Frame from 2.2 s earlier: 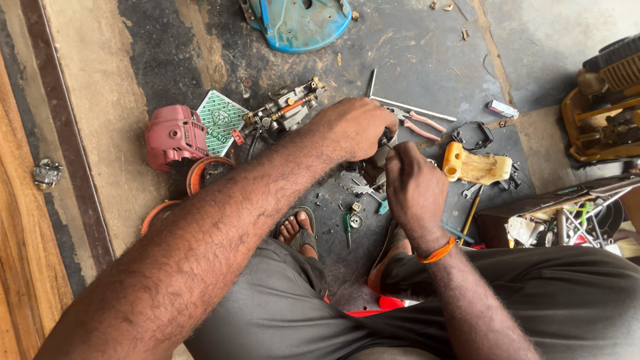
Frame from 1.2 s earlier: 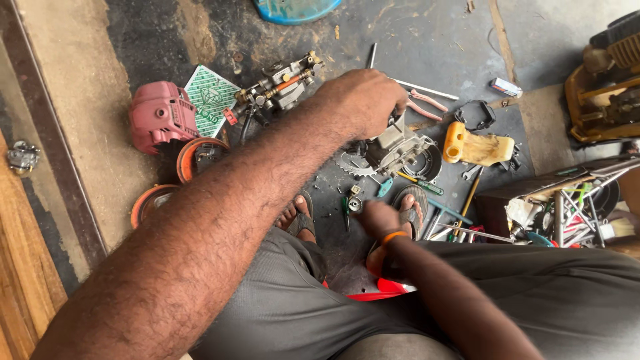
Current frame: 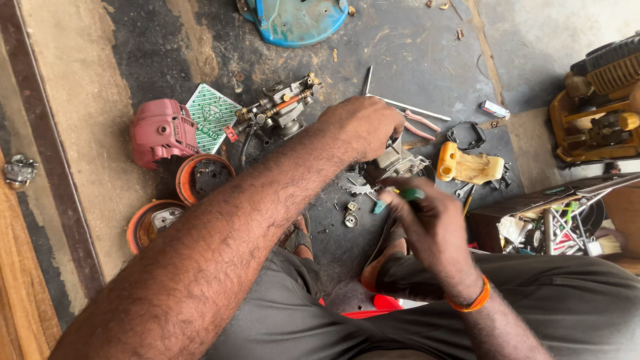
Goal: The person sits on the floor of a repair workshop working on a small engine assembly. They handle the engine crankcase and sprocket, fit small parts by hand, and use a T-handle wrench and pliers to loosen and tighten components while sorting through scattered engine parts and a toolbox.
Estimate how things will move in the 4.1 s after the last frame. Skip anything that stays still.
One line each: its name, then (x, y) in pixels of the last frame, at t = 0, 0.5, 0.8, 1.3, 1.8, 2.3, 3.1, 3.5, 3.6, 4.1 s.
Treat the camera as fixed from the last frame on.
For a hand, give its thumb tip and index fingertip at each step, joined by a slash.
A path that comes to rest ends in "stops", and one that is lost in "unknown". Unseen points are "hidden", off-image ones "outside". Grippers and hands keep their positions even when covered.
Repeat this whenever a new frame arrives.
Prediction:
grey metal engine crankcase: (394, 162) (393, 162) (393, 166) (397, 166) (393, 166) (393, 161) (392, 161) (388, 162) (384, 161) (381, 164)
small green-handled screwdriver: (405, 194) (348, 206) (329, 209) (338, 215) (352, 222) (373, 184) (367, 182) (410, 170) (405, 164) (406, 158)
right hand: (382, 197)/(383, 186) (374, 190)/(378, 194) (346, 226)/(345, 223) (329, 227)/(326, 221) (364, 226)/(348, 222) (383, 183)/(370, 183) (372, 190)/(361, 184) (397, 174)/(408, 171) (394, 166)/(405, 164) (393, 158)/(400, 170)

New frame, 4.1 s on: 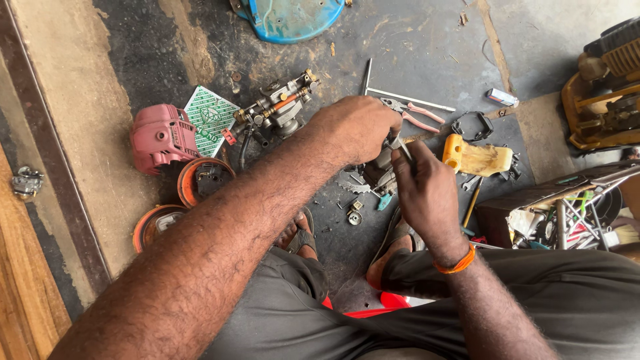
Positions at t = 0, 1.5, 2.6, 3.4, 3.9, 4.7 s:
grey metal engine crankcase: (382, 162) (385, 159) (369, 141) (371, 149) (375, 153) (380, 153)
small green-handled screwdriver: (407, 155) (431, 153) (377, 148) (390, 145) (395, 140) (408, 140)
left hand: (374, 144)/(392, 135) (360, 137)/(388, 124) (356, 134)/(371, 121) (365, 134)/(378, 123) (357, 159)/(376, 118) (361, 162)/(391, 120)
right hand: (394, 156)/(402, 167) (403, 155)/(408, 154) (369, 150)/(382, 145) (374, 152)/(373, 155) (385, 146)/(370, 151) (389, 144)/(391, 151)

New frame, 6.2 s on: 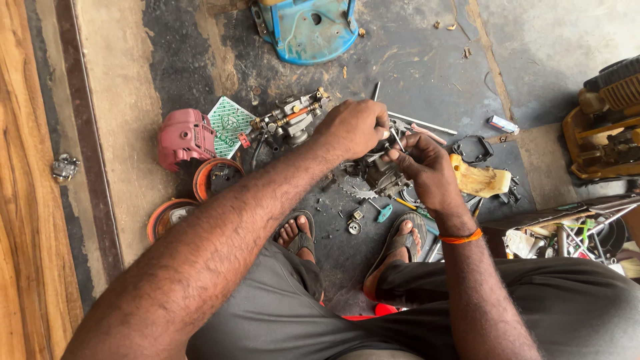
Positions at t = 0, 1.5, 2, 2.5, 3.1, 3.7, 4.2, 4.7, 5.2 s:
small green-handled screwdriver: (401, 146) (409, 171) (406, 170) (397, 163) (399, 163) (403, 159) (403, 160) (401, 155) (425, 165)
left hand: (385, 134)/(379, 130) (385, 156)/(370, 129) (386, 156)/(371, 129) (380, 154)/(370, 129) (377, 155)/(372, 134) (387, 142)/(372, 137) stops
right hand: (393, 155)/(398, 151) (401, 170)/(404, 165) (397, 167)/(401, 161) (391, 160)/(395, 155) (394, 159)/(399, 155) (394, 156)/(398, 155) (394, 158)/(398, 157) (393, 154)/(398, 152) (418, 165)/(420, 163)

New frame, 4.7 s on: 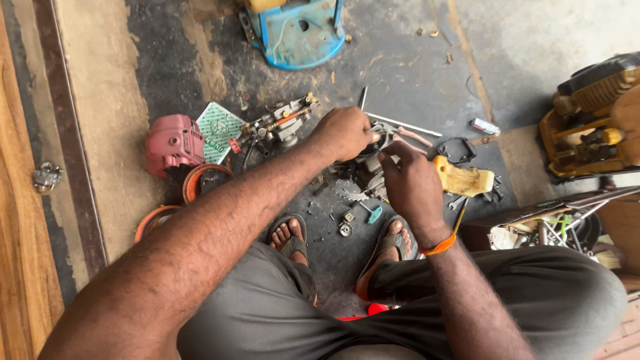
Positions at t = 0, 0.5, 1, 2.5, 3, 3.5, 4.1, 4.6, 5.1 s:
grey metal engine crankcase: (373, 160) (379, 164) (381, 163) (364, 157) (355, 157) (346, 152) (338, 149) (365, 160) (385, 165)
small green-handled screwdriver: (390, 157) (414, 166) (412, 165) hidden hidden hidden hidden hidden hidden
long steel T-handle socket wrench: hidden hidden hidden hidden hidden hidden (433, 296) (443, 277) (459, 247)
left hand: (379, 143)/(366, 144) (377, 142)/(360, 143) (371, 164)/(361, 138) (357, 161)/(337, 143) (349, 155)/(327, 140) (338, 155)/(316, 131) (325, 164)/(306, 132) (354, 178)/(336, 142) (391, 185)/(366, 159)
right hand: (383, 157)/(388, 155) (407, 167)/(409, 164) (420, 158)/(419, 153) (444, 181)/(449, 166) (489, 289)/(476, 271) (407, 271)/(417, 266) (409, 279)/(422, 272) (430, 286)/(441, 283) unknown

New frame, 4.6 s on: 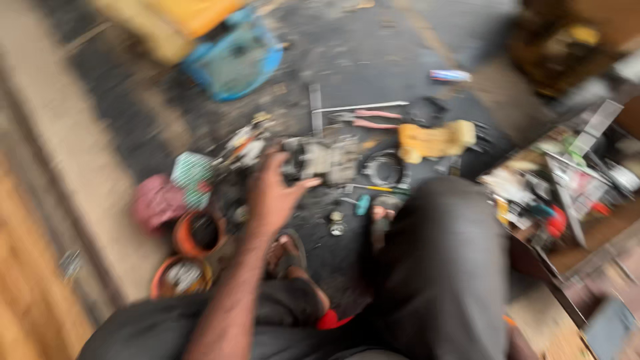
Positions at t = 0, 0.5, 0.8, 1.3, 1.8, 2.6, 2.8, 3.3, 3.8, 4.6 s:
grey metal engine crankcase: (320, 160) (337, 159) (340, 157) (341, 154) (339, 156) (339, 156) (343, 157) (346, 159) (355, 161) (368, 166)
long steel T-handle socket wrench: (454, 245) (443, 214) (434, 186) (436, 184) (421, 191) (415, 191) (434, 189) (426, 194) (436, 197) (459, 186)
left hand: (316, 181)/(286, 154) (351, 175)/(317, 160) (356, 173)/(320, 161) (360, 171)/(323, 160) (358, 171)/(321, 159) (357, 170)/(322, 159) (345, 164)/(324, 157) (340, 156)/(324, 150) (357, 166)/(329, 128) (425, 187)/(400, 141)

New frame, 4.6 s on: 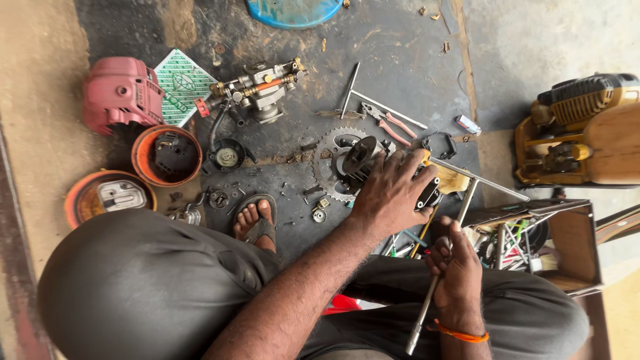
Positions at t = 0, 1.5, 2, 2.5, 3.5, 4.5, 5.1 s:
grey metal engine crankcase: (385, 172) (378, 165) (368, 154) (371, 152) stops
long steel T-handle socket wrench: (457, 228) (412, 207) (413, 217) (405, 206) (400, 207) (398, 209) (394, 207)
left hand: (429, 216)/(429, 165) (356, 157)/(363, 117) (359, 152)/(339, 108) (364, 151)/(342, 109) (364, 150)/(341, 108) (367, 154)/(345, 112) (367, 154)/(343, 113)
right hand: (458, 225)/(442, 219) (410, 219)/(393, 212) (405, 238)/(392, 220) (396, 231)/(397, 207) stops

